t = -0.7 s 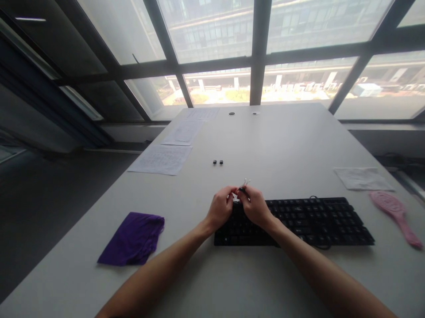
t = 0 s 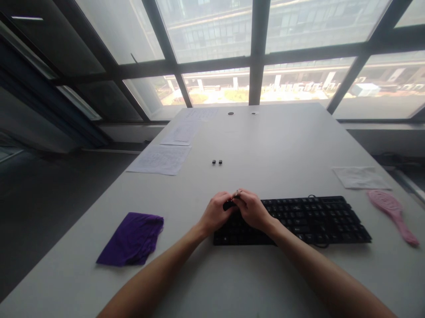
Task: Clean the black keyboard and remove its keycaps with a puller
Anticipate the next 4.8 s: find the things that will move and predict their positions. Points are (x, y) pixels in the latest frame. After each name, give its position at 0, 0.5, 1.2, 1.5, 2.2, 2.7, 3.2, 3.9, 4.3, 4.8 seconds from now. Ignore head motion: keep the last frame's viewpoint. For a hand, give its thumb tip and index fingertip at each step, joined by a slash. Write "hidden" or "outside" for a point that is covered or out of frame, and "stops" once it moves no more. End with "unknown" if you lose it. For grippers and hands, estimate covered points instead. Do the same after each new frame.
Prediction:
wire keycap puller: (237, 195) (243, 188) stops
black keycap: hidden (234, 200) (235, 199) (234, 198) (221, 187) (226, 176) (226, 163) stops
left hand: (234, 207)/(237, 204) (236, 204)/(239, 199) (235, 201)/(238, 194) (232, 199)/(236, 197) (221, 189)/(222, 186) (225, 177)/(227, 174) (226, 164)/(226, 161) (223, 164)/(224, 161) (219, 163)/(220, 158) (231, 200)/(239, 199)
right hand: (234, 198)/(233, 205) (239, 191)/(237, 197) (240, 186)/(239, 194) (241, 184)/(239, 190) (240, 185)/(238, 191) (239, 186)/(238, 192) (239, 187)/(237, 192) (239, 187)/(237, 192) (243, 183)/(240, 189) (242, 190)/(241, 197)

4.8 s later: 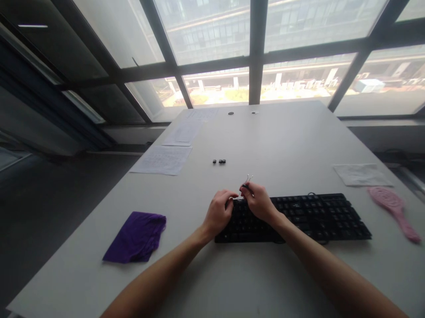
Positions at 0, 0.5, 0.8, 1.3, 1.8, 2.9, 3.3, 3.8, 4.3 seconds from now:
wire keycap puller: (245, 185) (240, 195) (244, 193) (248, 186) (246, 186) (249, 183) stops
black keycap: hidden hidden hidden (240, 198) (238, 197) (231, 168) (230, 163) stops
left hand: (231, 199)/(239, 198) (239, 205)/(242, 203) (241, 202)/(243, 204) (239, 201)/(241, 193) (236, 199)/(237, 196) (231, 170)/(232, 168) (229, 164)/(230, 162) stops
right hand: (242, 188)/(241, 195) (239, 197)/(239, 204) (241, 195)/(239, 201) (245, 188)/(243, 195) (243, 188)/(242, 193) (246, 184)/(245, 192) stops

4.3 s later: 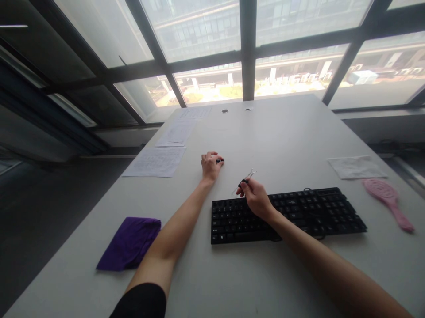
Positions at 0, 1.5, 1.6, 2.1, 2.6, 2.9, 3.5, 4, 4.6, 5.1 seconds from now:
wire keycap puller: (243, 182) (244, 184) (243, 185) (244, 192) (249, 186) (251, 182) stops
black keycap: hidden hidden hidden hidden (242, 198) (240, 197) (235, 186) (230, 163) (226, 160) (226, 159)
left hand: (222, 162)/(223, 160) (235, 195)/(239, 195) (235, 194)/(239, 195) (243, 203)/(243, 201) (243, 199)/(244, 196) (240, 198)/(242, 193) (235, 187)/(237, 183) (230, 165)/(231, 164) (226, 162)/(228, 159) (226, 161)/(226, 158)
right hand: (241, 183)/(241, 191) (242, 187)/(244, 194) (241, 189)/(243, 196) (243, 195)/(241, 200) (247, 188)/(245, 194) (248, 186)/(246, 191) (250, 181)/(248, 187) (248, 182)/(247, 190) stops

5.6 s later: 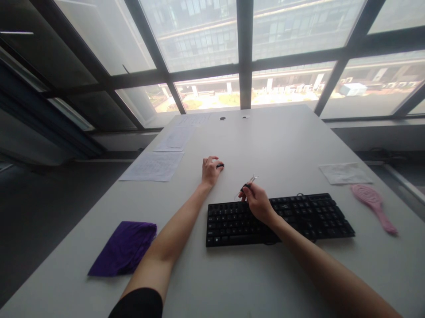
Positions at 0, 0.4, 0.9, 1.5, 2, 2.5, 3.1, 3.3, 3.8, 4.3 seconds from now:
wire keycap puller: (246, 185) (250, 185) (256, 182) (245, 186) (239, 191) (240, 196) (247, 190) (247, 189) stops
black keycap: hidden hidden hidden hidden hidden hidden (239, 200) (237, 199) (234, 192) (229, 167)
left hand: (222, 167)/(223, 165) (220, 165)/(221, 162) (237, 203)/(242, 196) (229, 198)/(238, 195) (231, 201)/(238, 203) (240, 206)/(241, 205) (241, 203)/(243, 198) (238, 202)/(240, 196) (234, 193)/(235, 190) (230, 170)/(230, 169)
right hand: (243, 187)/(242, 195) (247, 185)/(245, 191) (253, 182)/(253, 190) (242, 188)/(242, 194) (238, 194)/(239, 201) (239, 198)/(239, 206) (244, 191)/(243, 198) (244, 190)/(242, 196) stops

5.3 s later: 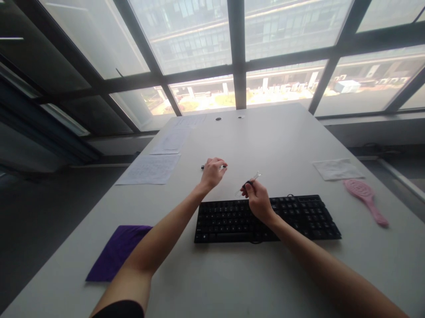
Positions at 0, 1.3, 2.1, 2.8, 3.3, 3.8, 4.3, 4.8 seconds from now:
wire keycap puller: (249, 183) (243, 193) (247, 186) (247, 184) (247, 185) (246, 185) (248, 184) (251, 184)
black keycap: hidden hidden (240, 199) (227, 183) (231, 168) (229, 165) stops
left hand: (226, 168)/(228, 167) (241, 203)/(243, 202) (241, 202)/(244, 196) (228, 185)/(229, 184) (230, 170)/(232, 170) (228, 166)/(229, 165) (227, 167)/(229, 165) (237, 199)/(243, 197)
right hand: (246, 183)/(243, 189) (241, 194)/(242, 201) (245, 187)/(244, 194) (245, 186)/(244, 194) (245, 187)/(244, 193) (244, 187)/(243, 194) (246, 186)/(245, 193) (248, 186)/(247, 192)

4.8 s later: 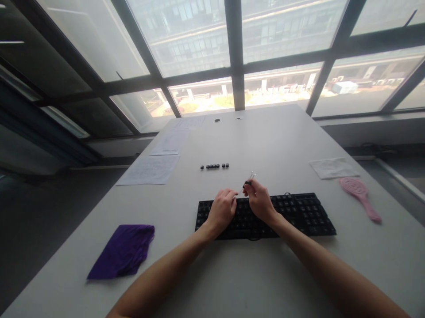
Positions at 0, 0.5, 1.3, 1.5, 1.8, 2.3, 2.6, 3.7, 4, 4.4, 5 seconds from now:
wire keycap puller: (248, 183) (242, 194) (252, 187) (252, 186) stops
black keycap: hidden hidden (245, 197) (244, 197) (245, 195) (232, 174) (232, 168) (230, 165) stops
left hand: (235, 198)/(241, 196) (239, 202)/(243, 199) (244, 200)/(246, 195) (243, 199)/(245, 195) (243, 200)/(248, 196) (233, 178)/(235, 176) (233, 171)/(235, 170) (230, 167)/(233, 163) (230, 167)/(232, 163) (230, 167)/(232, 160) (229, 167)/(232, 159)
right hand: (246, 185)/(245, 191) (241, 195)/(242, 202) (248, 189)/(246, 194) stops

